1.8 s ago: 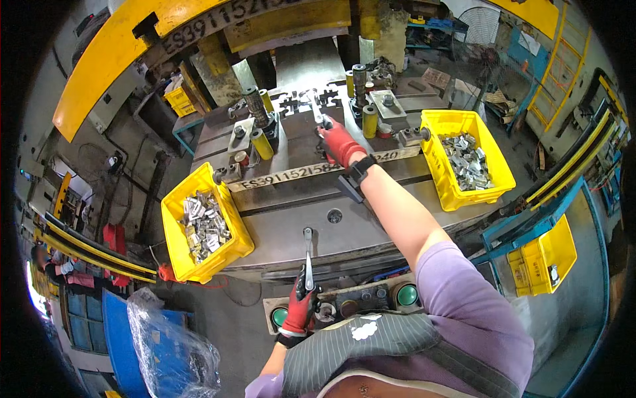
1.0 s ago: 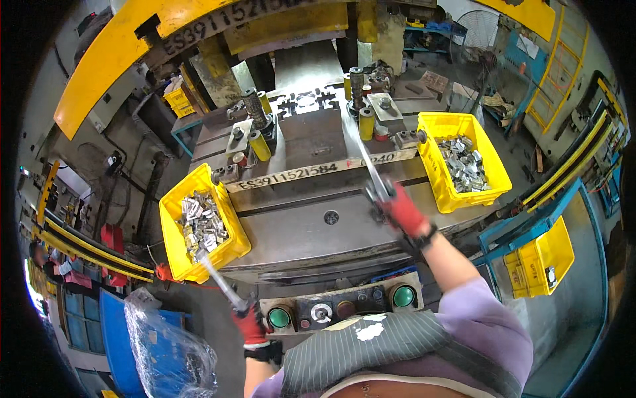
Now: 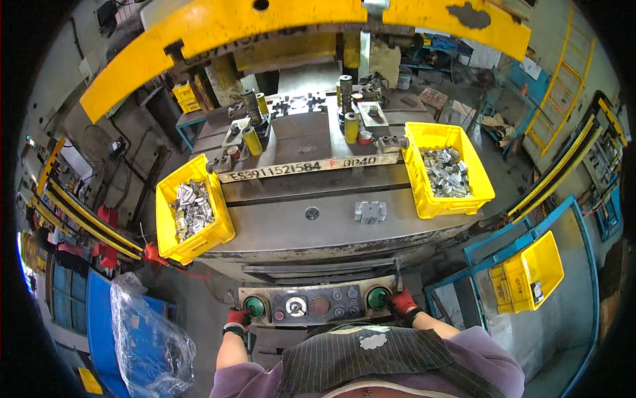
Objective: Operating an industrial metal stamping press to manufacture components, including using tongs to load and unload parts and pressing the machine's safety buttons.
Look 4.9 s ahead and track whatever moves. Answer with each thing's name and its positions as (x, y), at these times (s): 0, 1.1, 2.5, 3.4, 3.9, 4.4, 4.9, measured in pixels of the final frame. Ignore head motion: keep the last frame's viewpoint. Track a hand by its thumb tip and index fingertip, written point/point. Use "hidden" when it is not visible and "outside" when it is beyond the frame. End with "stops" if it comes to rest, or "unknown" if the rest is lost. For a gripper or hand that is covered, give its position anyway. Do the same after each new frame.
steel tongs with red handles: (399, 280) (314, 140) (441, 222) (413, 228) (382, 235) (308, 118) (308, 122)
steel tongs with red handles: (236, 298) (255, 254) (283, 115) (196, 248) (296, 257) (288, 258) (285, 264)
flat notched metal blank: (371, 211) (371, 211) (371, 211) (371, 211) (366, 191) (298, 103) (292, 107)
small stamped metal bracket: hidden (301, 104) (440, 170) hidden hidden hidden hidden
small stamped metal bracket: hidden (289, 105) (295, 85) (182, 210) hidden hidden hidden
left hand: (251, 308)/(246, 311) (266, 267)/(265, 263) (284, 125)/(284, 118) (204, 261)/(198, 248) (297, 274)/(295, 259) (288, 278)/(283, 261) (285, 282)/(278, 265)
right hand: (387, 296)/(393, 288) (308, 155)/(318, 137) (427, 249)/(437, 238) (408, 254)/(406, 257) (376, 263)/(383, 252) (303, 131)/(314, 125) (306, 132)/(310, 139)

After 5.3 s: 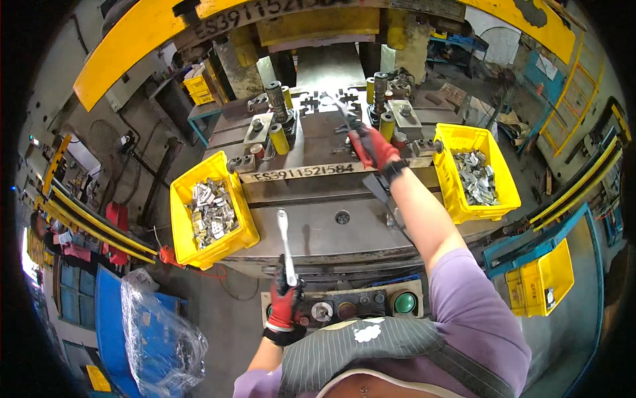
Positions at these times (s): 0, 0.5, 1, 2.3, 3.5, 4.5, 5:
steel tongs with red handles: (351, 120) hidden hidden (359, 149) (491, 215) (447, 233) (415, 228)
steel tongs with red handles: (288, 261) (247, 307) (257, 295) (275, 256) (320, 111) (224, 252) (314, 256)
flat notched metal blank: (403, 218) (403, 218) (403, 218) (403, 218) (403, 218) (403, 218) (393, 174)
small stamped metal bracket: hidden hidden hidden (338, 99) (493, 163) hidden hidden
small stamped metal bracket: hidden hidden hidden (324, 100) (331, 82) (207, 208) hidden
left hand: (293, 286)/(286, 274) (266, 314)/(258, 312) (280, 303)/(269, 305) (289, 272)/(286, 266) (324, 125)/(322, 122) (238, 266)/(239, 263) (319, 278)/(313, 268)
right hand: (355, 125)/(351, 130) (424, 296)/(426, 291) (412, 296)/(412, 294) (362, 177)/(367, 151) (478, 240)/(488, 225) (441, 260)/(441, 257) (410, 262)/(416, 242)

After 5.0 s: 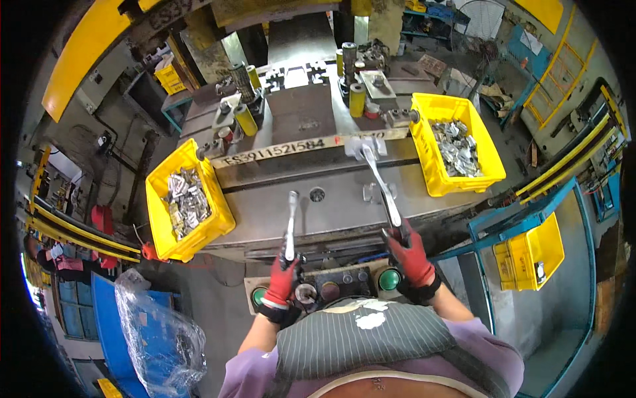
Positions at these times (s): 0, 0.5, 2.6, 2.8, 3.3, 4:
steel tongs with red handles: (390, 203) (310, 90) (410, 255) (408, 258) (356, 160) (353, 125)
steel tongs with red handles: (290, 239) (283, 248) (245, 286) (244, 288) (228, 265) (286, 101)
flat notched metal blank: (365, 147) (297, 76) (300, 73) hidden hidden hidden
small stamped metal bracket: hidden hidden hidden hidden (291, 77) (328, 77)
small stamped metal bracket: hidden hidden hidden hidden (276, 81) (290, 74)
left hand: (297, 261)/(291, 251) (292, 268)/(280, 251) (261, 291)/(253, 292) (261, 295)/(256, 293) (245, 275)/(242, 269) (295, 114)/(286, 104)
right hand: (387, 239)/(392, 217) (307, 106)/(315, 97) (400, 278)/(397, 270) (404, 284)/(401, 279) (360, 192)/(364, 165) (352, 151)/(353, 133)

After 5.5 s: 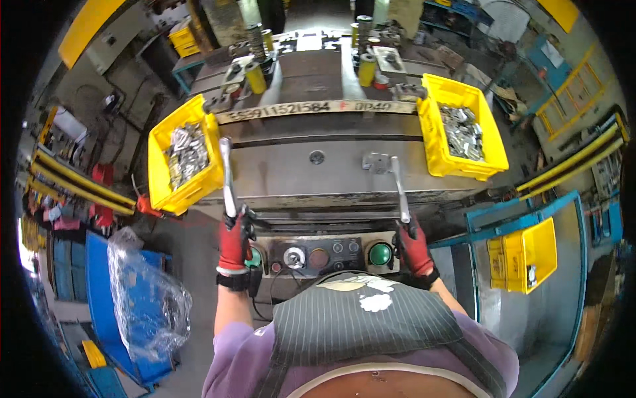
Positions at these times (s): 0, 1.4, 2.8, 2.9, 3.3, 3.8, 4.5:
steel tongs with red handles: (403, 204) (320, 56) (330, 48) (331, 47) (318, 56) (314, 58) (315, 62)
steel tongs with red handles: (230, 194) (266, 210) (266, 212) (267, 213) (269, 214) stops
flat notched metal blank: (379, 162) (309, 43) (303, 38) (303, 38) (303, 37) (300, 40) (308, 39)
left hand: (243, 210)/(246, 211) (274, 229)/(265, 213) (273, 234)/(262, 217) (274, 234)/(264, 218) (278, 234)/(266, 217) stops
right hand: (400, 228)/(404, 213) (314, 64)/(319, 60) (335, 50)/(326, 61) (338, 50)/(329, 60) (319, 57)/(316, 70) (318, 61)/(312, 70) (309, 70)/(313, 72)

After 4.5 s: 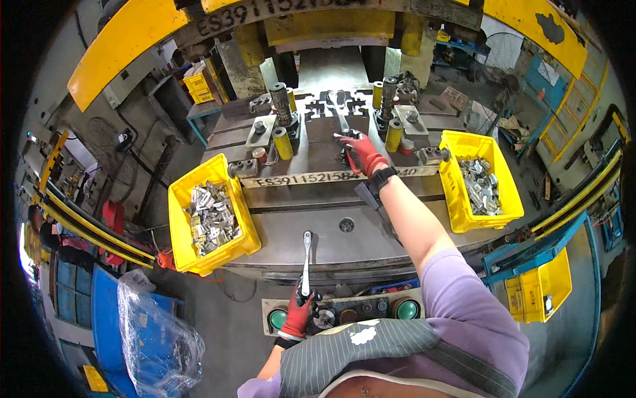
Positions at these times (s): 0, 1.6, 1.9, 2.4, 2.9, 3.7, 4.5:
steel tongs with red handles: (344, 127) (347, 114) (353, 104) (292, 267) (278, 279) (279, 268) (270, 263)
steel tongs with red handles: (305, 277) (308, 278) (309, 275) (277, 261) (265, 274) (266, 263) (258, 257)
left hand: (311, 294)/(300, 279) (316, 297)/(306, 283) (318, 294)/(305, 279) (302, 270)/(295, 255) (297, 293)/(286, 289) (289, 285)/(277, 271) (286, 274)/(275, 263)
right hand: (338, 137)/(341, 137) (344, 127)/(345, 133) (353, 115)/(354, 118) (316, 296)/(311, 266) (343, 96)/(352, 84) (339, 108)/(334, 91) (344, 105)/(328, 88)

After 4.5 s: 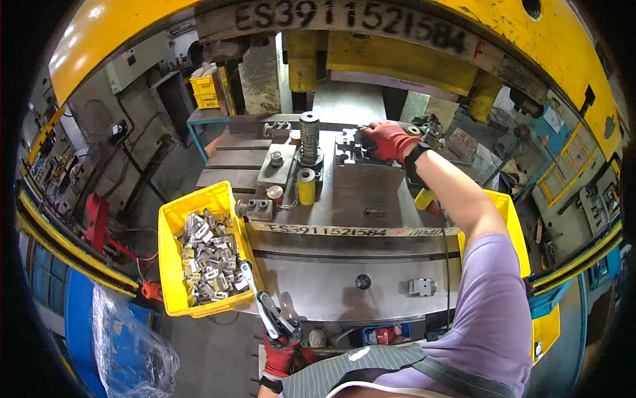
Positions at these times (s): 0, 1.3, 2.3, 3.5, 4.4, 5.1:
steel tongs with red handles: (277, 318) (349, 286) (386, 182) (396, 153) (387, 167) (399, 153)
steel tongs with red handles: (263, 311) (310, 277) (282, 319) (290, 315) stops
flat notched metal blank: (362, 145) (382, 150) (372, 147) stops
left hand: (297, 333)/(281, 318) (330, 309)/(324, 289) (299, 336)/(294, 320) (305, 334)/(301, 317) stops
right hand: (377, 151)/(361, 127) (362, 329)/(361, 311) (380, 206)/(390, 182) (395, 180)/(403, 159) (386, 192)/(391, 169) (397, 183)/(404, 160)

